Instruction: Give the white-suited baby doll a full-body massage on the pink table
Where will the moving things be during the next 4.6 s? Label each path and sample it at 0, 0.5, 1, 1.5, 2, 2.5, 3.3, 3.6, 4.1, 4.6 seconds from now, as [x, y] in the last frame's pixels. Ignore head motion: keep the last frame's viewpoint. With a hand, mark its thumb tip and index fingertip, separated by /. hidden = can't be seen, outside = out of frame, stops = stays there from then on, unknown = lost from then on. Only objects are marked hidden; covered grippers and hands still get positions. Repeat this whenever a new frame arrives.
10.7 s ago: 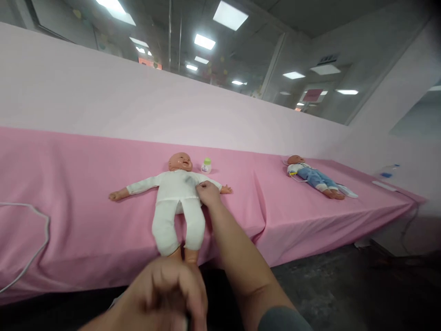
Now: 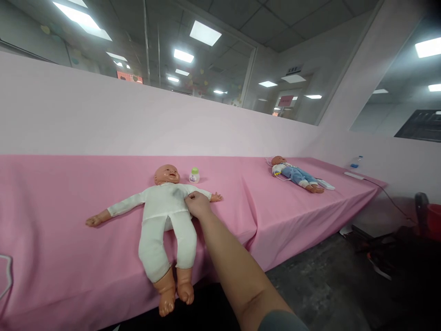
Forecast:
white-suited baby doll: [167, 206] [167, 206] [167, 206] [167, 206] [167, 206] [167, 206] [168, 221] [169, 223] [170, 227] [169, 227]
right hand: [188, 199]/[187, 201] [188, 199]/[187, 201] [188, 200]/[187, 202] [188, 200]/[188, 202] [178, 207]/[187, 203] [180, 221]/[188, 214] [179, 174]/[177, 178] [176, 178]/[175, 177] [178, 180]/[179, 178] [175, 183]/[179, 176]

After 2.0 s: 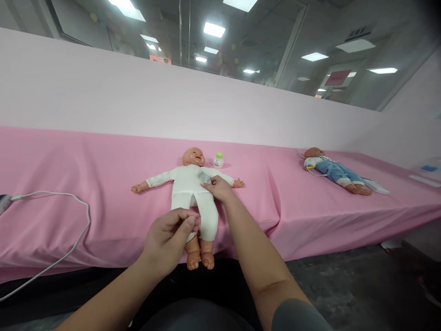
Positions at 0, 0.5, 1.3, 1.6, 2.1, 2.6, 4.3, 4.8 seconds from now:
white-suited baby doll: [192, 186] [192, 186] [193, 195] [194, 198] [195, 202] stops
left hand: [194, 218]/[199, 222] [187, 211]/[185, 221] [190, 151]/[190, 150] [196, 158]/[190, 154] [193, 160]/[192, 156] [197, 161]/[193, 155] [196, 161]/[192, 156] [192, 160]/[192, 156]
right hand: [202, 185]/[210, 183] [204, 198]/[211, 192] [204, 155]/[202, 159] [202, 158]/[201, 157] [203, 160]/[204, 159] [200, 163]/[204, 157] [201, 163]/[204, 159] [204, 159]/[204, 160]

